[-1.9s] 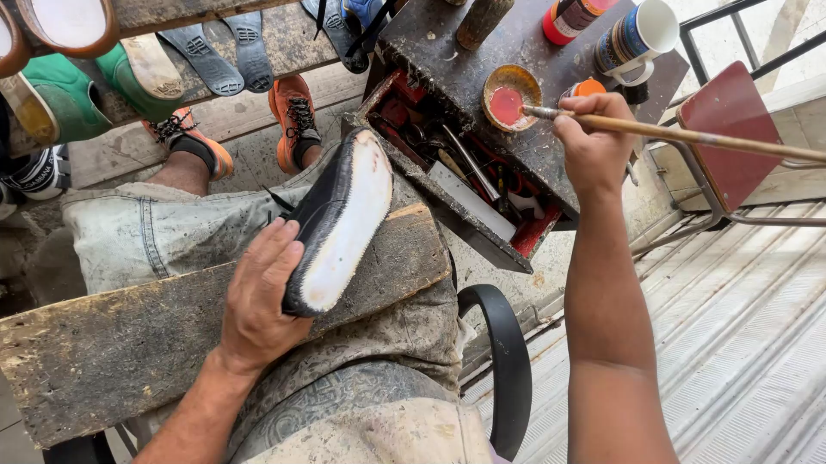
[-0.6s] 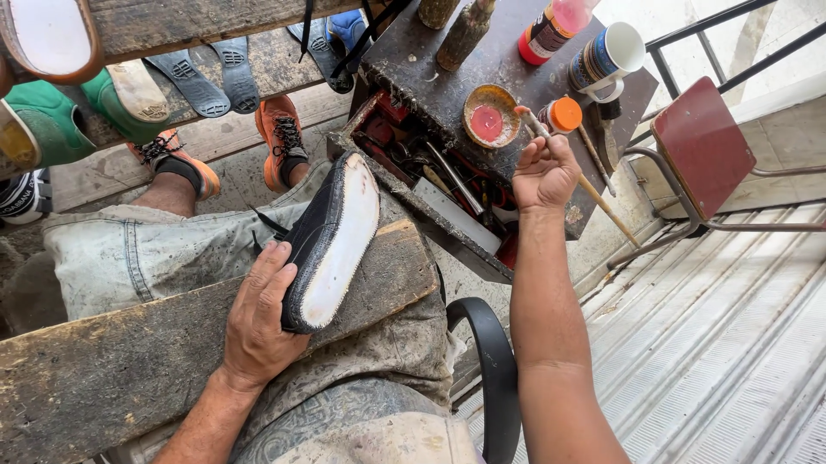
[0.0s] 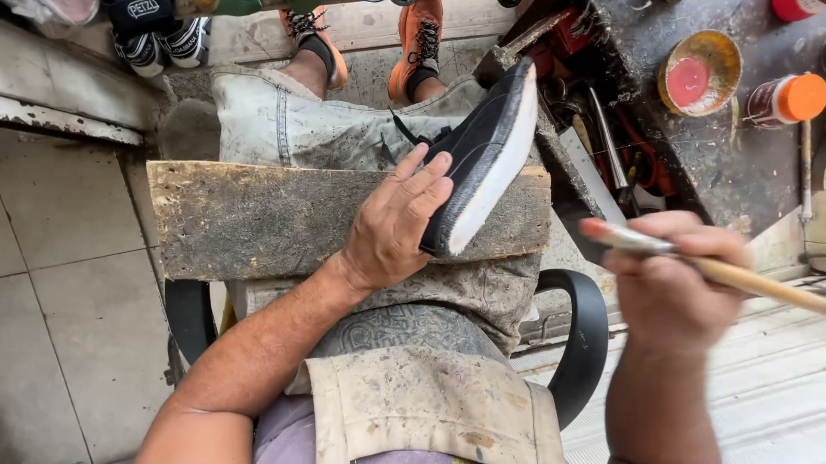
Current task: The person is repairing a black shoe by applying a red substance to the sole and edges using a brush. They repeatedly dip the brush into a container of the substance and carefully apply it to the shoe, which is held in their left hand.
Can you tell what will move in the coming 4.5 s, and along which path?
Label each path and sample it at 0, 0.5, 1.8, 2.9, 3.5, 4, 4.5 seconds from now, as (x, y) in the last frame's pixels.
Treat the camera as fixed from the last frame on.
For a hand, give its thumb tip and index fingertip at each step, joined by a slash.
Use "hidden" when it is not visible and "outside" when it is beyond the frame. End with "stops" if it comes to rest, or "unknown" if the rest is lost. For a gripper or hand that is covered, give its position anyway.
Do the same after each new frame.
black shoe with white sole: (483, 157) (523, 176) (498, 172) (523, 174) (503, 171) (520, 171) (521, 172)
long wooden-handled brush: (723, 272) (704, 285) (675, 348) (717, 263) (676, 362) (730, 240) (721, 217)
left hand: (450, 236)/(446, 185) (466, 246)/(477, 236) (473, 230)/(479, 211) (481, 247)/(491, 226) (474, 230)/(484, 211) (481, 245)/(489, 227) (483, 241)/(492, 224)
right hand: (656, 269)/(678, 249) (576, 262)/(602, 242) (549, 305)/(611, 297) (594, 250)/(642, 238) (527, 324)/(584, 319) (598, 217)/(655, 214) (595, 223)/(643, 206)

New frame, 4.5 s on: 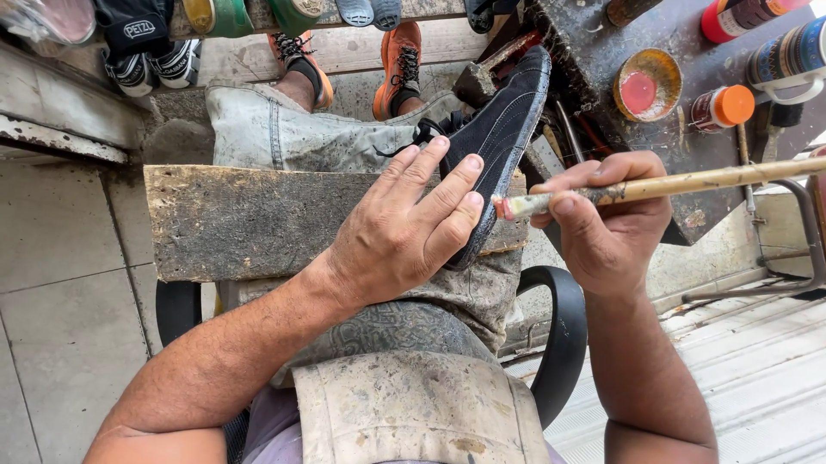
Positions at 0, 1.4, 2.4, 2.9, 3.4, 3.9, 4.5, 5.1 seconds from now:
black shoe with white sole: (498, 155) (435, 169) (431, 152) (465, 168) (460, 162) (468, 177) (491, 207) (498, 243)
long wooden-handled brush: (665, 186) (791, 131) outside (681, 173) (689, 196) (693, 225) (738, 306) (758, 363)
left hand: (468, 218)/(476, 202) (418, 228)/(389, 146) (424, 207)/(397, 132) (447, 206)/(459, 146) (442, 210)/(466, 159) (445, 199)/(463, 183) (477, 241)/(480, 173) (482, 270)/(481, 180)
right hand: (564, 198)/(603, 183) (707, 105)/(732, 96) outside/(815, 57) (590, 194)/(600, 166) (557, 218)/(592, 195) (551, 232)/(594, 213) (580, 277)/(629, 267) (588, 300)/(633, 304)

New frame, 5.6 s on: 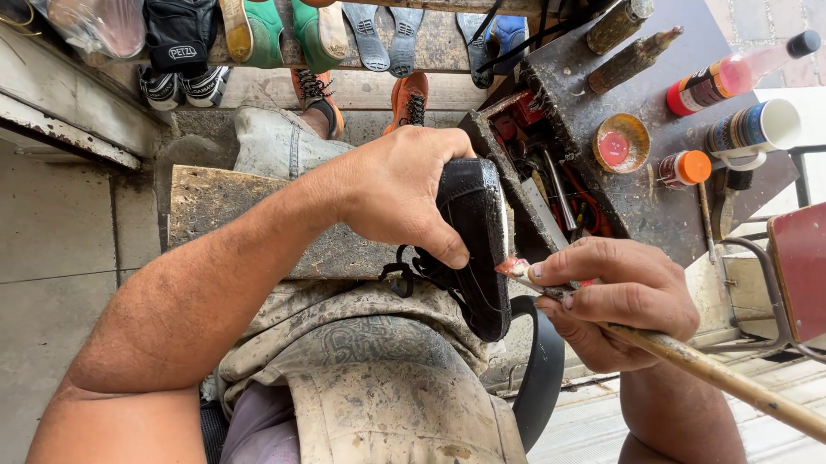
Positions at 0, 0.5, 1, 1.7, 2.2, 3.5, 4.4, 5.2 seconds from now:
black shoe with white sole: (478, 247) (482, 236) (503, 182) (516, 178) (498, 175) (495, 188) (491, 180) (472, 200)
long wooden-handled brush: (665, 348) (677, 310) (706, 257) (697, 227) (654, 287) (671, 220) (658, 203) (646, 276)
left hand: (456, 258)/(464, 186) (472, 270)/(483, 196) (488, 208)/(503, 189) (482, 239)/(490, 231) (486, 228)/(491, 218) (480, 235)/(471, 191) (450, 236)/(463, 215) (446, 233)/(460, 180)
right hand: (546, 307)/(565, 305) (552, 292)/(594, 280) (564, 251)/(623, 228) (573, 232)/(613, 206) (550, 286)/(586, 269) (541, 219)/(591, 210) (554, 186)/(582, 188) (506, 279)/(516, 269)

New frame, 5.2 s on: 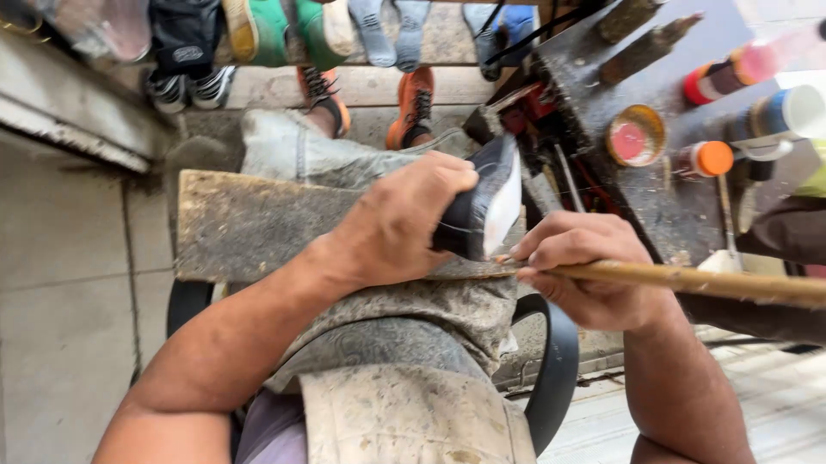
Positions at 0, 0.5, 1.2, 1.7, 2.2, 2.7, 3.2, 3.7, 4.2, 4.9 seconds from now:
black shoe with white sole: (485, 200) (383, 187) (446, 209) stops
long wooden-handled brush: (671, 277) (818, 164) (721, 187) (727, 200) (637, 157) (626, 125) (598, 163) (593, 175) (591, 167) (620, 130)
left hand: (459, 234)/(472, 179) (354, 101)/(366, 106) (458, 143)/(443, 166) (462, 139)/(455, 155) (464, 155)/(459, 160) stops
right hand: (523, 281)/(533, 270) (664, 149)/(673, 139) (698, 154)/(687, 163) (680, 155)/(685, 165) (539, 160)/(559, 149) (539, 130)/(557, 124) (510, 173)/(533, 168) (498, 187)/(523, 183) (497, 174)/(521, 171) (519, 126)/(543, 126)

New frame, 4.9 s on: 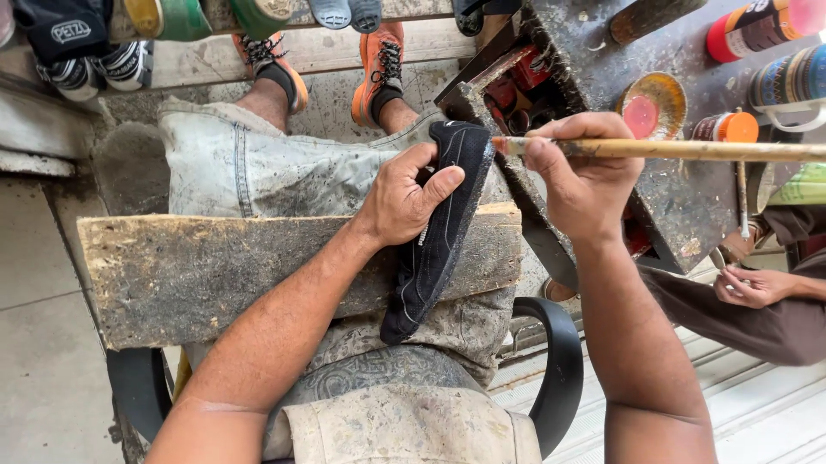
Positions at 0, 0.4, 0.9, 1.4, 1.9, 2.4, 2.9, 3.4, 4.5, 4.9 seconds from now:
black shoe with white sole: (438, 232) (437, 230) (415, 219) (419, 216) (426, 224) (434, 221) (436, 223) (435, 227) (443, 221) (442, 223)
long wooden-handled brush: (663, 150) (696, 129) (633, 180) (641, 184) outside outside (783, 173) (767, 194) (653, 203) (634, 211)
left hand: (450, 172)/(446, 169) (446, 167)/(448, 161) (422, 162)/(422, 157) (425, 158)/(425, 151) (430, 149)/(438, 146) (453, 157)/(460, 145) (458, 158)/(462, 150) stops
right hand: (527, 138)/(558, 138) (531, 125)/(557, 123) (517, 230)/(522, 219) (516, 241)/(524, 230) (690, 190)/(708, 186) (682, 112)/(700, 106) (730, 128)/(735, 134) (714, 134)/(722, 139) (547, 219)/(560, 197) (508, 227)/(524, 212)

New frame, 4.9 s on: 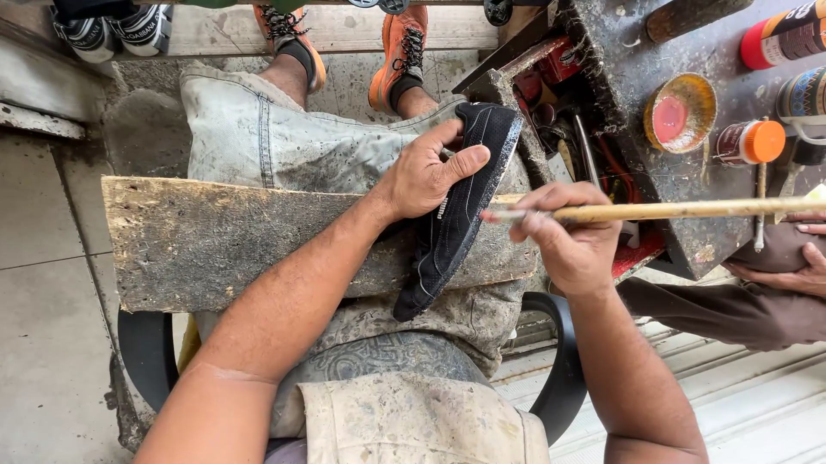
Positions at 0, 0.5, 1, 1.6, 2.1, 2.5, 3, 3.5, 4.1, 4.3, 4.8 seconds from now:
long wooden-handled brush: (658, 210) (620, 278) (636, 226) (615, 333) (648, 224) (697, 131) (692, 80) (620, 171) (639, 208) (660, 219) (694, 204)
left hand: (483, 151)/(478, 142) (473, 145)/(467, 139) (478, 151)/(474, 143) (471, 148)/(469, 137) (481, 147)/(474, 140) (478, 153)/(473, 145) (481, 154)/(473, 148) (485, 154)/(477, 146) (484, 151)/(477, 150) (476, 143)/(479, 145) (463, 142)/(473, 141)
right hand: (528, 219)/(545, 205) (491, 274)/(511, 274) (524, 217)/(545, 217) (483, 297)/(494, 299) (523, 206)/(540, 207) (555, 120)/(574, 117) (565, 114)/(576, 106) (516, 218)/(529, 208) (530, 195)/(552, 190) (528, 173)/(542, 185) (540, 174)/(560, 183)

